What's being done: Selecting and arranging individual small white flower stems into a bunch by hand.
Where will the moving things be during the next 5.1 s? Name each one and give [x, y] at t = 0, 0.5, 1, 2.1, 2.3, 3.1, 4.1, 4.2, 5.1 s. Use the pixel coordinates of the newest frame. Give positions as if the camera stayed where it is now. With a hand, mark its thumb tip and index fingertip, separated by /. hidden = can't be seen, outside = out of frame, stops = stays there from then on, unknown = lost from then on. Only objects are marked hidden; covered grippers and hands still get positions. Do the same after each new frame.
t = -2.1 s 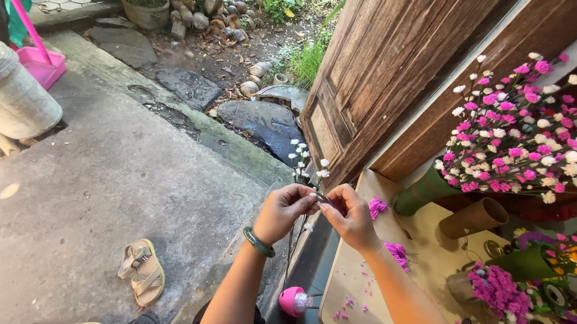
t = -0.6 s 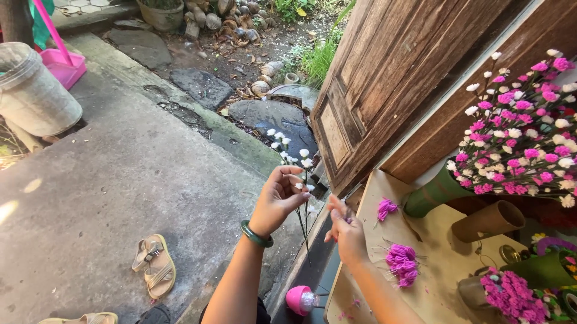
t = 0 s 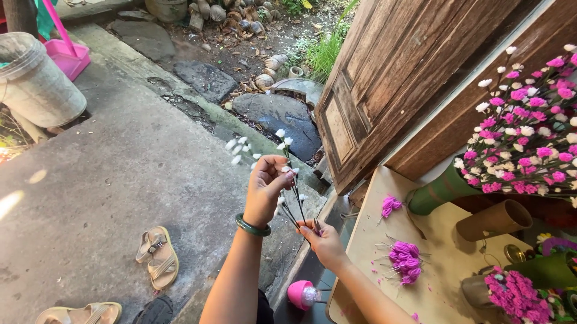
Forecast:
bunch of white flower stems: [278, 171] [294, 159] [291, 154] [286, 159] [282, 162] [283, 173] [286, 170] [284, 166] [282, 164]
small purple snips: [317, 229] [325, 220] [323, 221] [319, 228] [321, 235] [315, 232] [316, 228] [316, 226] [308, 225]
left hand: [291, 174]/[285, 162] [298, 181]/[295, 174] [311, 188]/[309, 193] [309, 194]/[307, 193] [303, 193]/[303, 189] [306, 205]/[307, 202] [307, 203]/[308, 202] [305, 199]/[308, 200] [303, 192]/[301, 199]
right hand: [302, 227]/[297, 224] [308, 217]/[308, 211] [307, 215]/[306, 216] [305, 222]/[308, 232] [326, 219]/[318, 217] [315, 218]/[313, 216] [316, 212]/[314, 210] [317, 211]/[316, 208] [309, 210]/[308, 210]

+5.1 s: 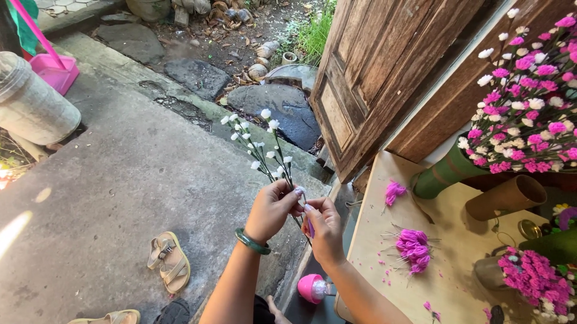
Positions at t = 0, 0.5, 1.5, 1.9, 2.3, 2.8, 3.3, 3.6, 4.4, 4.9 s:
bunch of white flower stems: [275, 164] [280, 163] [277, 161] [278, 159] [293, 157] [294, 153] [300, 154] [306, 154] [285, 162] [287, 168]
small purple snips: [309, 223] [308, 213] [332, 212] [317, 221] [313, 216] [311, 216] [313, 219] [316, 221] [313, 230] [316, 231]
left hand: [301, 190]/[299, 197] [302, 194]/[303, 200] [305, 194]/[302, 179] [302, 196]/[289, 192] [302, 194]/[285, 181] [302, 188]/[295, 189] [306, 193]/[298, 187] [310, 193]/[301, 184] [300, 195]/[290, 194] [299, 204]/[291, 207]
right hand: [309, 208]/[308, 207] [310, 202]/[309, 202] [316, 208]/[320, 200] [303, 218]/[303, 219] [300, 216]/[307, 220] [300, 215]/[302, 218] [301, 216]/[304, 220] [304, 215]/[305, 219] [315, 212]/[307, 212] [315, 216]/[312, 212]

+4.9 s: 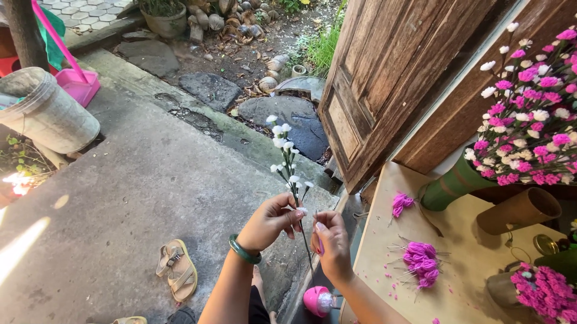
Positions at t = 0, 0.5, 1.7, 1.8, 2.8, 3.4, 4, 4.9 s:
bunch of white flower stems: [291, 177] [296, 176] [291, 175] [292, 175] [291, 171] [347, 175] [348, 177] [327, 185]
small purple snips: [320, 241] [312, 237] [312, 234] [313, 234] [329, 260] [347, 241] [347, 244] [326, 236]
left hand: [303, 214]/[295, 216] [306, 211]/[297, 214] [311, 211]/[304, 214] [312, 211]/[304, 214] [312, 205]/[298, 203] [323, 195]/[321, 196] [329, 200]/[324, 201] [314, 212]/[315, 210]
right hand: [319, 226]/[316, 222] [312, 227]/[309, 225] [314, 222]/[313, 219] [314, 220]/[313, 218] [320, 235]/[305, 233] [334, 231]/[334, 239] [334, 235]/[332, 238] [327, 220]/[321, 219]

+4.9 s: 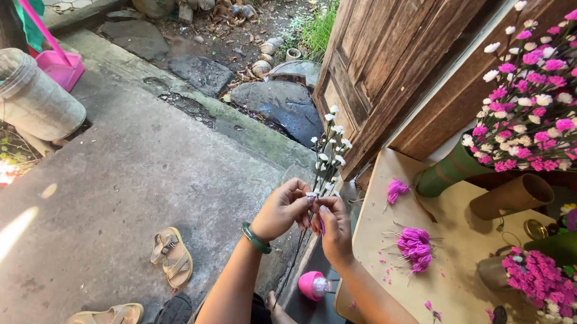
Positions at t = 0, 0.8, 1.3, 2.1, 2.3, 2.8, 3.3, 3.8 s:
bunch of white flower stems: [323, 171] [327, 172] [335, 177] [337, 175] [338, 180] [362, 195] [377, 247] [381, 250]
small purple snips: [322, 222] [322, 224] [321, 220] [341, 212] [346, 213] [390, 227] [344, 222] [352, 221]
left hand: [310, 199]/[311, 197] [315, 205]/[313, 205] [322, 207]/[319, 210] [310, 207]/[311, 201] [306, 197]/[305, 187] [312, 193]/[310, 190] [333, 219]/[333, 215] [338, 214]/[336, 218]
right hand: [323, 207]/[316, 206] [325, 213]/[318, 210] [326, 215]/[324, 212] [341, 190]/[334, 185] [352, 191]/[347, 190] [424, 222]/[397, 201] [346, 218]/[340, 206] [351, 225]/[347, 215]

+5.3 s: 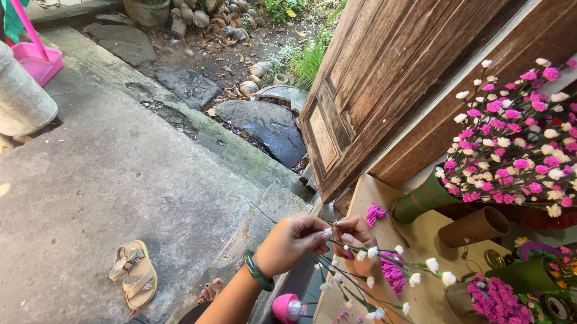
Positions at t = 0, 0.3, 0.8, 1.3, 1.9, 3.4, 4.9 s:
bunch of white flower stems: [361, 272] [356, 270] [346, 268] [341, 273] [339, 275] [305, 185] [300, 170]
small purple snips: [343, 243] [335, 236] [329, 235] [330, 229] [326, 236] [276, 245] [308, 234]
left hand: [329, 233]/[330, 238] [325, 229]/[326, 235] [319, 229]/[319, 235] [322, 234]/[319, 239] [317, 238]/[319, 240] [263, 179]/[256, 172] [306, 201]/[295, 196]
right hand: [344, 237]/[340, 229] [337, 243]/[335, 232] [331, 237]/[328, 231] [336, 235]/[331, 230] [332, 242]/[326, 234] [267, 238]/[266, 265] [302, 231]/[298, 222]

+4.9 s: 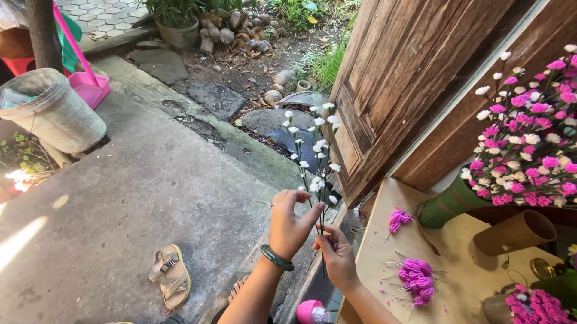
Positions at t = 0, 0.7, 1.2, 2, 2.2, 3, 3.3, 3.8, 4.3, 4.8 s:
bunch of white flower stems: [316, 176] [304, 179] [315, 175] [313, 177] [306, 177] [292, 185] [293, 187] [297, 185] [289, 189] [302, 191]
small purple snips: [326, 239] [330, 248] [334, 239] [331, 256] [330, 257] [321, 248] [322, 247] [323, 241] [323, 233] [326, 233]
left hand: [322, 206]/[310, 201] [285, 187]/[288, 188] [294, 189]/[291, 180] [289, 185]/[295, 188] [299, 191]/[305, 195] [297, 205]/[305, 208] [299, 206]/[304, 213] [300, 205]/[301, 208] [303, 203]/[303, 208] [311, 204]/[311, 210]
right hand: [321, 236]/[317, 227] [318, 241]/[315, 231] [323, 236]/[317, 233] [321, 239]/[316, 239] [319, 242]/[313, 242] [311, 241]/[307, 250] [312, 238]/[307, 244] [311, 235]/[310, 231] [319, 216]/[318, 215] [320, 215]/[319, 213]

